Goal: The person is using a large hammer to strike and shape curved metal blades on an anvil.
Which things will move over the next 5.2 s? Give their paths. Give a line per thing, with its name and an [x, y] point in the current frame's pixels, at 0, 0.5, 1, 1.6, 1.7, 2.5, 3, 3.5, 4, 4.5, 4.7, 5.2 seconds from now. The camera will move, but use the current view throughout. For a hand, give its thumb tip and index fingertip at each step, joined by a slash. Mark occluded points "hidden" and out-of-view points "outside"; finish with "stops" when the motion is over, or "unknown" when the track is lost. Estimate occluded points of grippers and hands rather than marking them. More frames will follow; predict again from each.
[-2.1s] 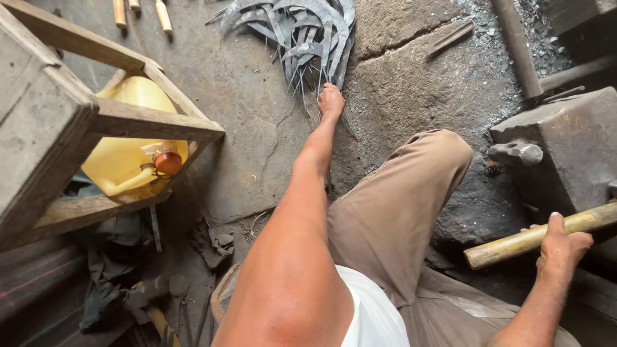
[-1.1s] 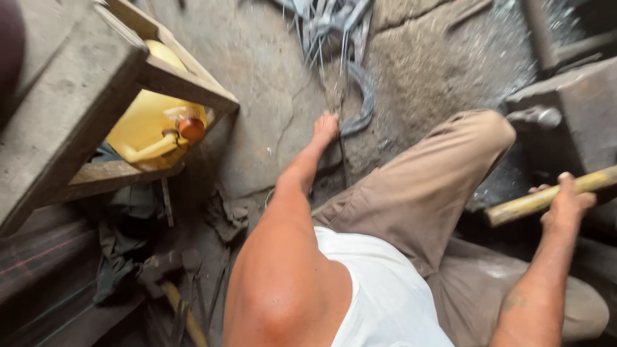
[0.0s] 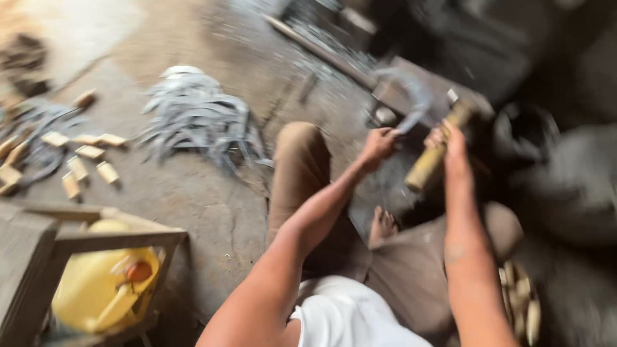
large hammer with yellowish handle: [448, 130] [481, 124] [464, 121] [449, 134] [449, 134] [449, 139] [446, 127] [526, 88] [467, 128] [463, 131] [474, 109] [453, 113]
curved sickle blade: [418, 96] [417, 109] [416, 112] [412, 109] [412, 106] [407, 129] [397, 112] [399, 120] [414, 103] [432, 115] [433, 116] [432, 122]
left hand: [399, 130]/[403, 136] [398, 141]/[401, 157] [396, 142]/[397, 158] [395, 139]/[398, 151] [394, 137]/[396, 150] [385, 120]/[383, 111] [384, 122]/[389, 128] [394, 124]/[399, 133] [410, 115]/[411, 110] [418, 132]/[426, 115] stops
right hand: [444, 119]/[442, 130] [455, 124]/[466, 126] [444, 121]/[455, 126] [435, 140]/[440, 144] [436, 138]/[437, 144] [431, 151]/[436, 144] [437, 126]/[434, 130] [457, 108]/[466, 110] [454, 140]/[466, 138] [445, 145]/[458, 144] [452, 127]/[468, 128] [445, 138]/[455, 134]

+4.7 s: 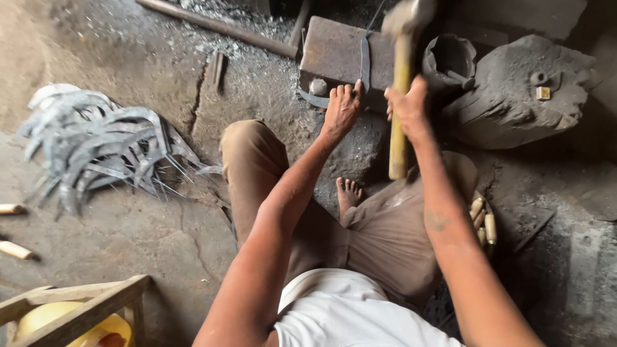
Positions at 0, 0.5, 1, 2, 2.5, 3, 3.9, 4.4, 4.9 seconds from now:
large hammer with yellowish handle: [403, 66] [381, 71] [393, 92] [408, 90] [405, 91] [381, 103] [411, 95] [411, 94] [430, 125]
curved sickle blade: [363, 79] [364, 85] [359, 81] [354, 78] [351, 91] [334, 94] [343, 94] [341, 110] [290, 116]
left hand: [350, 101]/[356, 79] [351, 104]/[356, 81] [348, 107]/[348, 106] [346, 106]/[345, 105] [336, 115]/[332, 117] [324, 110]/[322, 112] [321, 126]/[317, 129] [316, 138]/[318, 141] [281, 115]/[302, 120]
right hand: [386, 89]/[401, 86] [381, 99]/[389, 92] [381, 111]/[392, 105] [394, 108]/[402, 108] [398, 83]/[389, 102] [366, 92]/[381, 89] [401, 71]/[408, 76] [399, 76]/[383, 98] [466, 157]/[472, 156]

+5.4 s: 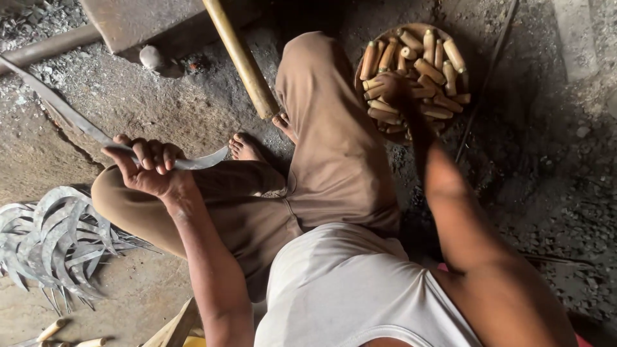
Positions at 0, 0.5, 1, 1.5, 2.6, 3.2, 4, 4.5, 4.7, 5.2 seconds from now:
large hammer with yellowish handle: [236, 50] [236, 50] [236, 50] [236, 50] [236, 50] [236, 50] [234, 22] outside [126, 26] [83, 71]
curved sickle blade: [101, 138] [145, 124] [242, 58] [243, 56] [204, 64] [176, 105] [162, 115] [185, 90] [188, 89] [194, 95]
short wooden handle: [378, 87] [392, 52] outside outside outside [163, 57] [110, 56] [136, 26] [138, 32] [144, 36]
left hand: [102, 155]/[123, 143] [118, 121]/[145, 107] [226, 83]/[253, 83] [222, 83]/[249, 84] [197, 88]/[205, 84] [147, 86]/[145, 79] [120, 34]/[135, 50] [163, 10]/[164, 36] [162, 15]/[160, 42] [164, 18]/[164, 45]
right hand: [385, 90]/[378, 78] [416, 33]/[411, 20] outside outside outside [128, 64]/[151, 62] [225, 2]/[222, 16] [127, 54]/[152, 44] [58, 51]/[85, 41] outside/[7, 72]

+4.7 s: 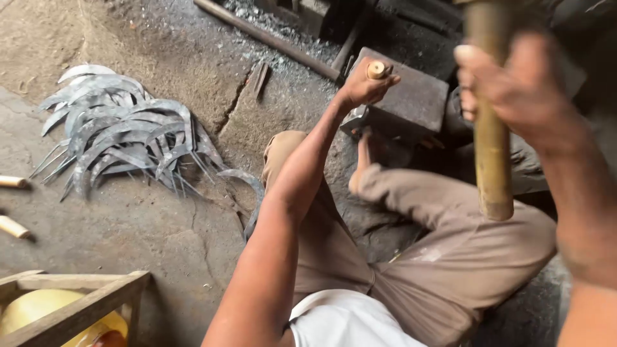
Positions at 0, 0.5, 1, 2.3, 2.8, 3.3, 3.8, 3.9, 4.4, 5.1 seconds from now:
large hammer with yellowish handle: [490, 87] [478, 84] [460, 94] [440, 99] [426, 104] [499, 64] [529, 42] [513, 40] [528, 53] [527, 67]
short wooden handle: [377, 70] [377, 74] [377, 78] [375, 77] [372, 78] [374, 79] [376, 79] [377, 80] [374, 84] [372, 86]
left hand: [400, 78]/[380, 84] [401, 81]/[380, 87] [399, 83]/[383, 93] [395, 81]/[386, 90] [390, 78]/[385, 88] [396, 80]/[381, 90] [395, 82]/[383, 90] [395, 83]/[382, 91] [391, 86]/[381, 94] [388, 89]/[378, 97]
right hand: [460, 64]/[463, 71] [428, 47]/[437, 47] [434, 80]/[441, 88] [414, 101]/[423, 102] [411, 114]/[420, 112] [429, 105]/[446, 107] [465, 55]/[473, 54] [453, 59]/[458, 70] [470, 57]/[481, 52] [491, 21]/[491, 21]

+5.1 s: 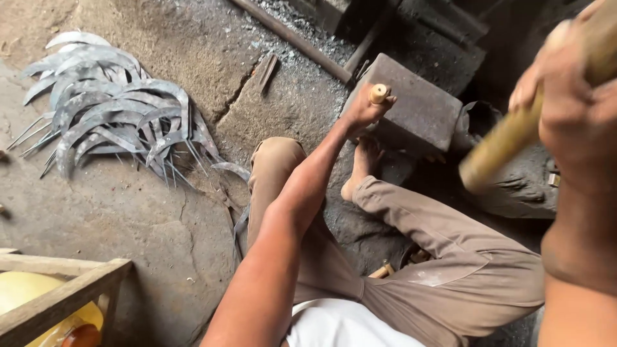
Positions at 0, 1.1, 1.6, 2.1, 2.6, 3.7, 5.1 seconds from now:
large hammer with yellowish handle: [545, 106] [460, 124] [412, 124] [527, 275] [506, 316] [405, 128] [528, 190]
short wooden handle: [380, 93] [376, 89] [370, 89] [379, 73] [383, 71] [370, 93] [379, 82]
left hand: [395, 99]/[384, 105] [390, 97]/[380, 101] [385, 99]/[380, 103] [399, 86]/[387, 93] [402, 76]/[388, 85] [384, 95]/[374, 98] [399, 86]/[387, 95]
right hand: [529, 59]/[527, 59] [440, 122]/[450, 131] [402, 127]/[415, 127] [481, 277]/[488, 263] [465, 300]/[475, 296] [387, 129]/[398, 131] [494, 201]/[509, 185]

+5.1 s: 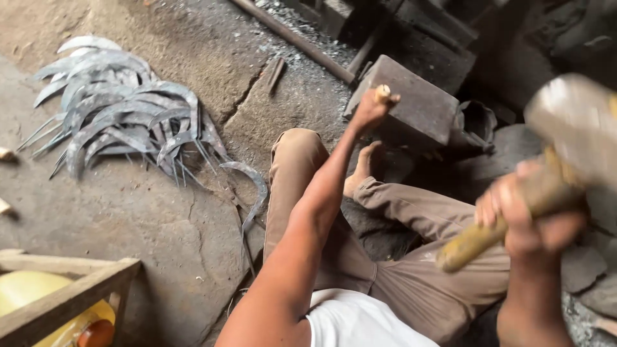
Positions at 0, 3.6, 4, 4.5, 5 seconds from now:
large hammer with yellowish handle: [540, 188] [517, 319] [531, 335] [590, 308] [471, 144]
curved sickle blade: hidden [393, 87] [413, 103] [418, 105] [412, 109]
short wooden handle: [383, 94] [388, 131] [398, 143] stops
left hand: [402, 98]/[391, 106] [400, 85]/[407, 81] [420, 106]/[419, 97] [420, 110]/[420, 104] [416, 111]/[416, 108]
right hand: [508, 200]/[521, 185] [483, 315]/[496, 310] [484, 320]/[499, 315] [552, 297]/[556, 286] [458, 176]/[461, 178]

